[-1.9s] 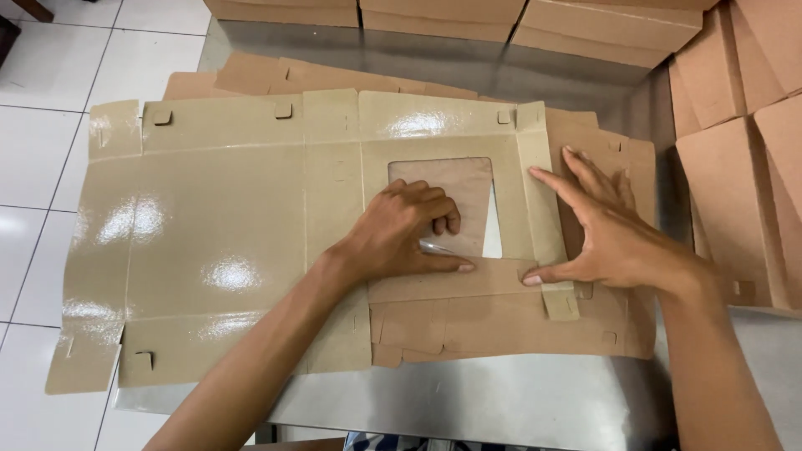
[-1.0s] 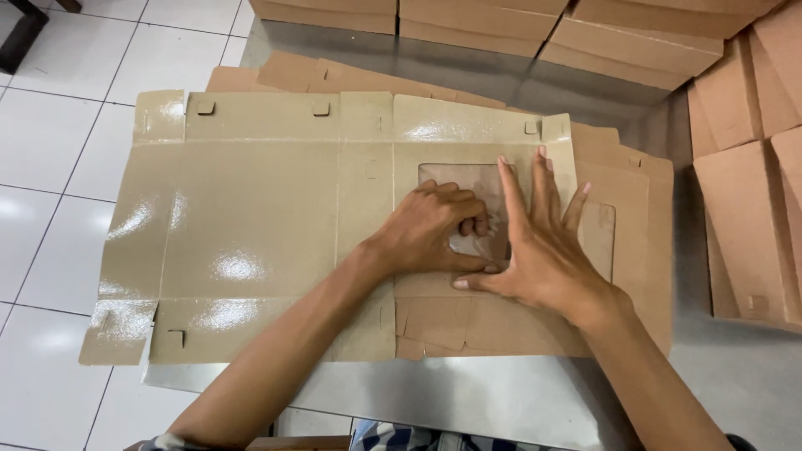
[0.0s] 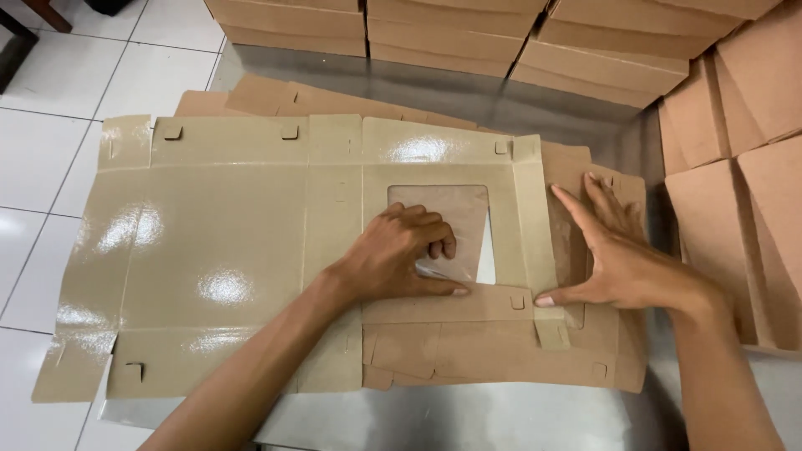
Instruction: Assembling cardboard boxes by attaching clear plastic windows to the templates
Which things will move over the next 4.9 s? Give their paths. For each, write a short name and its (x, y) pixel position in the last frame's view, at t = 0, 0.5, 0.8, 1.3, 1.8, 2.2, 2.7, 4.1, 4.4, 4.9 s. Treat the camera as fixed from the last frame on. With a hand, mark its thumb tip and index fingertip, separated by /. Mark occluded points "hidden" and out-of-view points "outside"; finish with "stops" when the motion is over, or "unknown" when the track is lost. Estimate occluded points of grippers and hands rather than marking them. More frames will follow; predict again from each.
flat cardboard box template with clear window: (307, 251) (306, 252) (305, 252) (306, 252) (286, 274) (298, 271) (311, 258) (312, 258) (309, 262) (308, 266)
left hand: (464, 296)/(442, 257) (463, 296)/(442, 259) (455, 290)/(441, 260) (433, 276)/(444, 249) (419, 377)/(400, 372) (439, 258)/(439, 221) (440, 245)/(446, 198) (448, 294)/(460, 236) (449, 301)/(457, 233) (444, 291)/(451, 232)
right hand: (540, 305)/(554, 184) (489, 309)/(513, 188) (451, 311)/(499, 169) (378, 321)/(431, 195) (484, 245)/(472, 211) (478, 232)/(478, 185) (477, 215)/(488, 220) (496, 224)/(499, 157) (470, 216)/(497, 144) (390, 202)/(427, 130)

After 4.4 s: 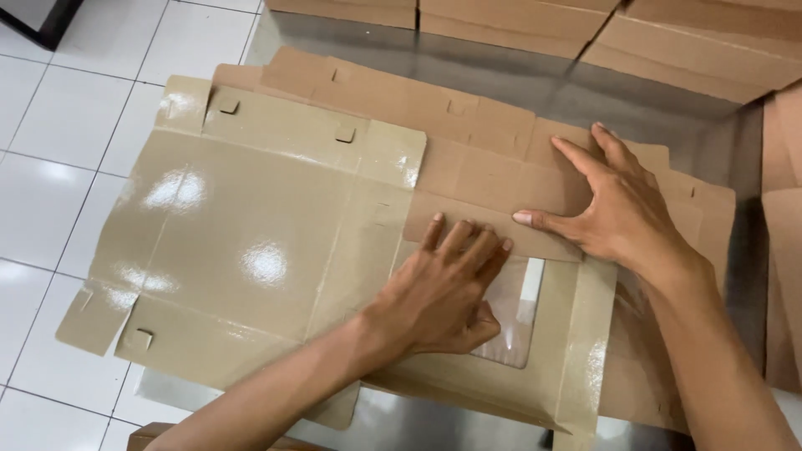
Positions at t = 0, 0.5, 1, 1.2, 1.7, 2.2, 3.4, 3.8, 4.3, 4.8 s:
flat cardboard box template with clear window: (341, 257) (339, 258) (335, 259) (337, 257) (337, 261) (337, 260) (346, 263) (351, 275) (362, 289) (397, 154)
left hand: (488, 314)/(505, 240) (483, 302)/(498, 238) (485, 292)/(500, 246) (497, 284)/(496, 243) (496, 277)/(498, 247) (488, 273)/(497, 251) (467, 250)/(473, 217) (462, 226)/(473, 201) (441, 177)/(486, 161) outside
right hand: (520, 221)/(560, 139) (432, 198)/(479, 117) (428, 199)/(467, 117) (459, 207)/(505, 121) (564, 232)/(591, 123) (559, 236)/(591, 121) (497, 214)/(560, 139) (458, 415)/(451, 350) (464, 423)/(444, 388) (590, 213)/(574, 176)

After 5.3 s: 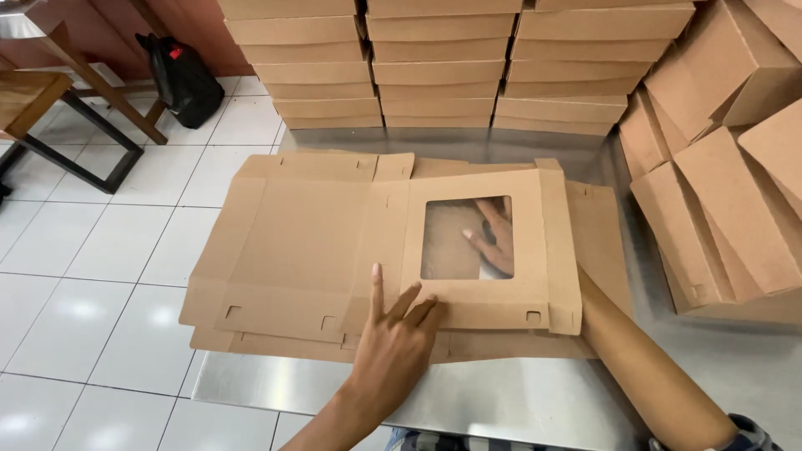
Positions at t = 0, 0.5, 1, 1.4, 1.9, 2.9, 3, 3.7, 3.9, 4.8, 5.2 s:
left hand: (411, 317)/(431, 312) (454, 327)/(443, 310) (460, 285)/(443, 277) (431, 255)/(396, 278) (441, 284)/(446, 260) (435, 284)/(447, 275) (435, 282)/(445, 274) (432, 274)/(424, 270) (437, 276)/(442, 273) (444, 277)/(443, 274) (445, 275)/(444, 274)
right hand: (464, 231)/(470, 186) (581, 188)/(565, 168) (516, 278)/(510, 283) (516, 294)/(524, 299) (528, 300)/(509, 255) (491, 305)/(503, 217) (482, 305)/(501, 213) (401, 296)/(424, 208) (418, 300)/(439, 213) (479, 311)/(503, 215) (426, 302)/(449, 207)

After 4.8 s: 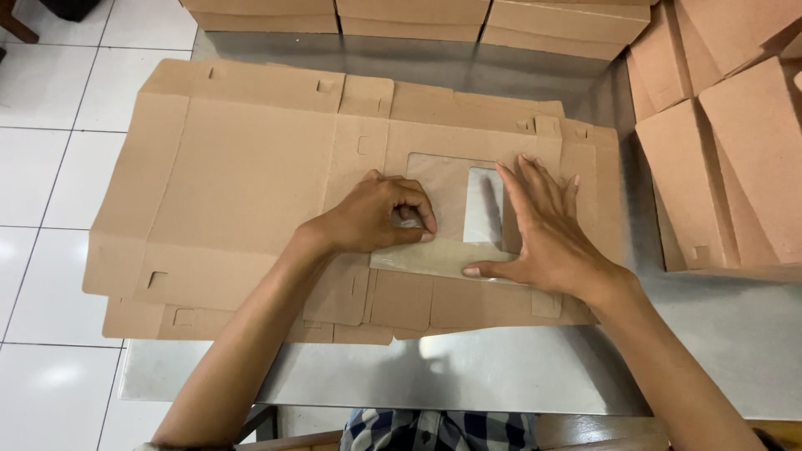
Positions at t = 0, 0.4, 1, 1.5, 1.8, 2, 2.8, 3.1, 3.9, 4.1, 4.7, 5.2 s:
flat cardboard box template with clear window: (330, 198) (330, 194) (334, 195) (336, 195) (336, 197) (338, 200) (336, 221) (338, 223) (340, 223) (343, 220) (338, 223) (333, 226)
left hand: (429, 238)/(428, 236) (430, 236)/(429, 235) (416, 233)/(417, 225) (424, 244)/(430, 234) (440, 269)/(451, 262) (437, 294)/(441, 290) (446, 237)/(446, 202) (450, 237)/(447, 200) (456, 237)/(468, 163) (468, 228)/(478, 176) (470, 248)/(471, 190) (468, 248)/(467, 192)
right hand: (469, 277)/(501, 163) (409, 269)/(436, 152) (372, 267)/(401, 153) (454, 283)/(484, 174) (509, 171)/(507, 138) (492, 167)/(497, 126) (473, 185)/(477, 138) (471, 187)/(479, 133) (487, 180)/(487, 177) (533, 156)/(516, 154) (534, 183)/(553, 170) (533, 185)/(554, 167)

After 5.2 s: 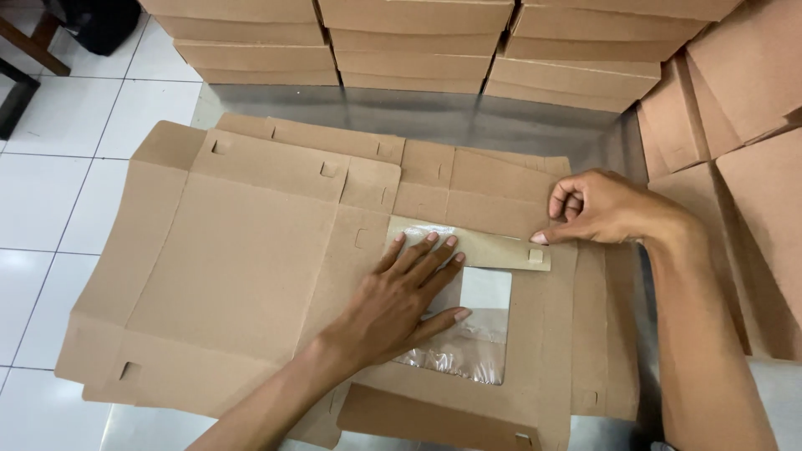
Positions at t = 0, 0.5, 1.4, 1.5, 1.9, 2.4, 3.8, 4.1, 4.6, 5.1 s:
left hand: (463, 315)/(464, 255) (465, 316)/(463, 256) (473, 332)/(457, 260) (471, 332)/(460, 260) (470, 331)/(459, 263) (466, 311)/(460, 252) stops
right hand: (536, 244)/(558, 225) (536, 250)/(559, 226) (435, 228)/(467, 214) (426, 230)/(450, 212) (378, 214)/(395, 203) (517, 223)/(517, 178) (442, 226)/(475, 137) (401, 220)/(428, 139) (485, 228)/(498, 164) (513, 238)/(536, 166)

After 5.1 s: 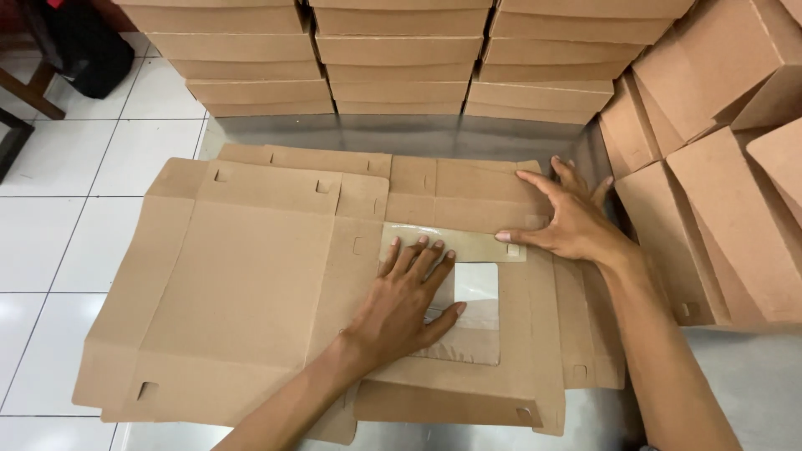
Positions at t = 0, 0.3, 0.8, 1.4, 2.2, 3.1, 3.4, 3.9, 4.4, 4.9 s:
flat cardboard box template with clear window: (328, 293) (328, 291) (325, 291) (328, 303) (268, 221) (346, 290) (348, 288) stops
left hand: (458, 307)/(453, 258) (459, 309)/(453, 257) (449, 294)/(443, 261) (400, 240)/(395, 205) (365, 187)/(382, 168) (417, 379)/(428, 382) (421, 372)/(436, 357) (416, 340)/(427, 307) (407, 359)/(423, 316) (415, 360)/(419, 343)
right hand: (501, 240)/(516, 174) (454, 236)/(468, 170) (408, 212)/(412, 184) (454, 409)/(442, 395) (454, 367)/(436, 341) (566, 155)/(550, 146) (524, 171)/(512, 164) (468, 355)/(451, 326) (474, 346)/(459, 337) (465, 344)/(468, 313)

